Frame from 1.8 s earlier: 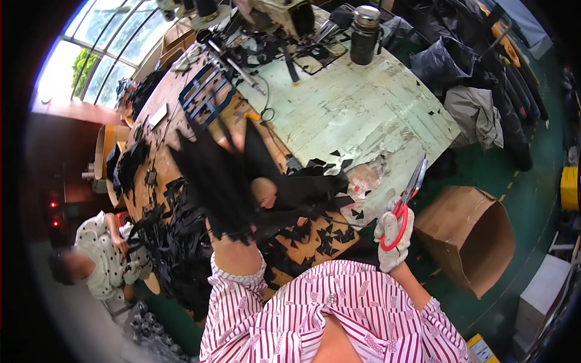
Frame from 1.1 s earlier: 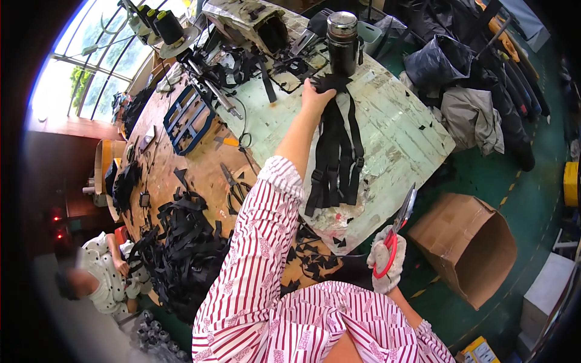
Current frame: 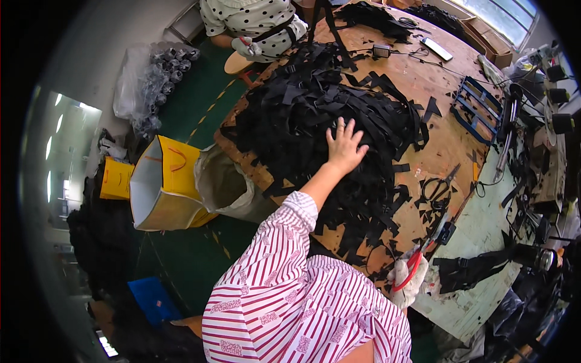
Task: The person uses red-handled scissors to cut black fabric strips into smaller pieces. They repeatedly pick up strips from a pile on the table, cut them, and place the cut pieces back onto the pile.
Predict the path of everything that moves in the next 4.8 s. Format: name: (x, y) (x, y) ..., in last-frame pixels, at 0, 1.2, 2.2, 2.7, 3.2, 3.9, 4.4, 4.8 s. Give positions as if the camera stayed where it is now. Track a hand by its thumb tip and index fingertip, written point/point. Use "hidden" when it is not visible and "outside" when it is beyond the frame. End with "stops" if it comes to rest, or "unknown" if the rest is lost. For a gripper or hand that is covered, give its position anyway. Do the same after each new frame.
red-handled scissors: (420, 255) (408, 256) (366, 302) (361, 304) (365, 289) (359, 278) (350, 267) (349, 269)
bunch of black fabric strips: hidden hidden hidden hidden (390, 219) (371, 237) (364, 241) (360, 248)
left hand: (366, 147)/(360, 131) (373, 108)/(383, 97) (318, 177)/(337, 179) (322, 198)/(329, 198) (392, 215)/(394, 211) (371, 234)/(372, 234) (360, 236)/(362, 238) (358, 252)/(356, 253)
right hand: (401, 261)/(414, 252) (384, 257)/(400, 255) (348, 295)/(363, 295) (341, 297)/(358, 297) (344, 285)/(361, 286) (339, 281)/(356, 280) (325, 277)/(354, 272) (327, 276)/(355, 271)

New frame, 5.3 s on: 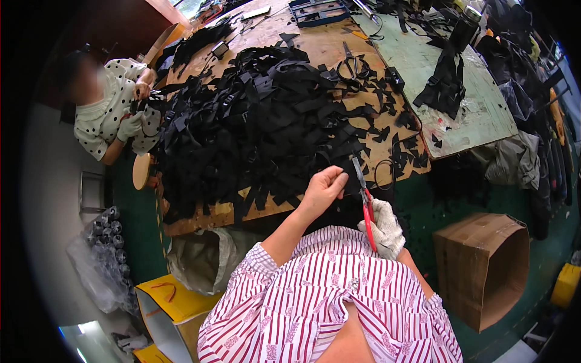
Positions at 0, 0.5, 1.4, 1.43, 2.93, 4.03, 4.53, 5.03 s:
red-handled scissors: (365, 198) (366, 200) (377, 194) (377, 193) (387, 194) (379, 193) (381, 195) (346, 167)
bunch of black fabric strips: (346, 169) (345, 171) (284, 83) (288, 78) (262, 86) (299, 112) (292, 105) (285, 119)
left hand: (348, 177)/(349, 181) (348, 183)/(346, 189) (282, 82)/(275, 71) (285, 81)/(279, 71) (257, 82)/(258, 83) (291, 120)/(294, 108) (306, 123)/(311, 116) (297, 122)/(298, 123)
right hand: (360, 223)/(369, 208) (367, 222)/(367, 210) (372, 208)/(371, 202) (373, 208)/(372, 202) (378, 208)/(379, 201) (373, 208)/(376, 200) (372, 210)/(376, 201) (342, 199)/(355, 180)

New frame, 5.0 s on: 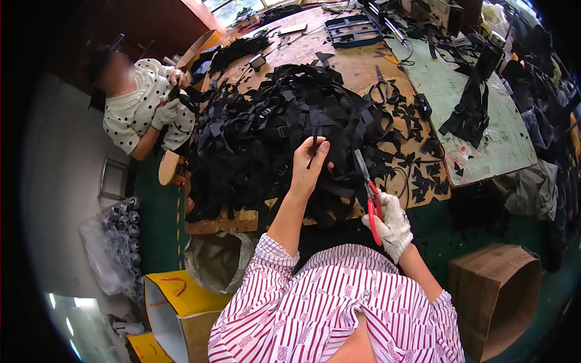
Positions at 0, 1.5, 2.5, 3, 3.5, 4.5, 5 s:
red-handled scissors: (370, 189) (365, 176) (365, 182) (352, 178) (349, 176) (351, 175) (354, 173)
bunch of black fabric strips: (317, 138) (328, 150) (310, 147) (317, 144) stops
left hand: (328, 142)/(329, 143) (335, 159)/(331, 148) (320, 158)/(321, 154) (325, 160)/(325, 153) (323, 157)/(320, 149) (327, 160)/(324, 151) (332, 161)/(331, 155)
right hand: (364, 219)/(378, 201) (356, 196)/(365, 186) (357, 212)/(368, 192) (348, 208)/(361, 184) (346, 200)/(356, 186) (346, 199)/(355, 186) (348, 193)/(356, 183)

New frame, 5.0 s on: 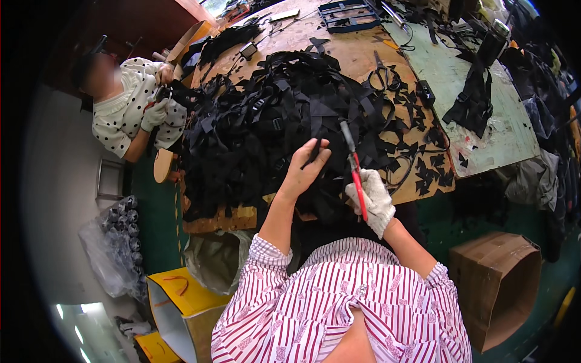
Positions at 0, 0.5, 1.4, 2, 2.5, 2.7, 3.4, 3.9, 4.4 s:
red-handled scissors: (355, 166) (372, 161) (396, 164) (386, 164) (367, 174) stops
bunch of black fabric strips: (318, 139) (280, 131) (364, 133) (332, 125) (317, 137) (323, 144) (333, 154) (333, 157) (333, 160)
left hand: (331, 154)/(330, 147) (283, 134)/(286, 130) (359, 145)/(360, 128) (347, 131)/(348, 126) (331, 138)/(329, 130) (338, 145)/(333, 132) (339, 156)/(342, 147) (340, 160)/(342, 151) (338, 165)/(340, 150)
right hand: (350, 187)/(357, 176) (359, 182)/(371, 169) (384, 172)/(384, 168) (374, 176)/(381, 171) (361, 205)/(374, 180) (358, 206)/(373, 178) (356, 201)/(365, 184) stops

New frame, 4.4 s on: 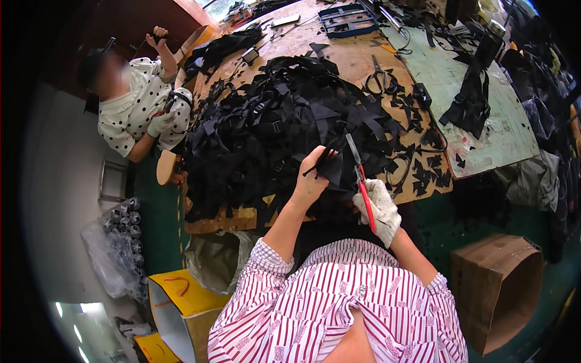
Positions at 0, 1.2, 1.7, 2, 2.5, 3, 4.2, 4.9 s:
red-handled scissors: (360, 175) (380, 129) (383, 127) (370, 119) (360, 151) (381, 172) (360, 184) (356, 183)
bunch of black fabric strips: (330, 161) (322, 141) (328, 139) (330, 138) (337, 136) (314, 148) (320, 163) (322, 169)
left hand: (335, 166)/(337, 151) (335, 143)/(343, 149) (344, 136)/(351, 138) (342, 138)/(350, 141) (348, 135)/(360, 139) (326, 145)/(326, 149) (333, 182)/(336, 163) (331, 182)/(334, 172)
right hand: (354, 198)/(361, 189) (371, 149)/(383, 135) (368, 148)/(382, 133) (365, 141)/(379, 123) (361, 173)/(370, 149) (373, 203)/(387, 178) (355, 207)/(369, 183) (354, 207)/(367, 189)

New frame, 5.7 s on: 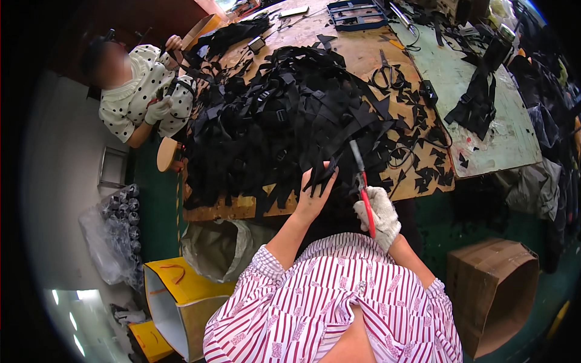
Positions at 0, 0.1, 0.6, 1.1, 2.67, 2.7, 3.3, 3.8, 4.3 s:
red-handled scissors: (363, 183) (374, 176) (378, 169) (413, 172) (367, 181) (367, 182) (368, 179) (369, 177) (400, 173)
bunch of black fabric strips: (320, 167) (328, 176) (349, 190) (364, 150) (325, 152) (325, 152) (331, 160) (333, 163) (337, 155)
left hand: (332, 182)/(337, 169) (336, 185)/(339, 172) (350, 197)/(354, 177) (349, 155)/(354, 146) (345, 155)/(342, 153) (346, 156)/(343, 154) (350, 160)/(341, 168) (348, 162)/(341, 173) (339, 159)/(343, 147)
right hand: (358, 203)/(364, 194) (363, 195)/(369, 188) (366, 188)/(377, 172) (394, 182)/(406, 174) (359, 207)/(372, 186) (359, 206)/(373, 185) (362, 201)/(372, 189) (365, 198)/(369, 186) (390, 180)/(391, 181)

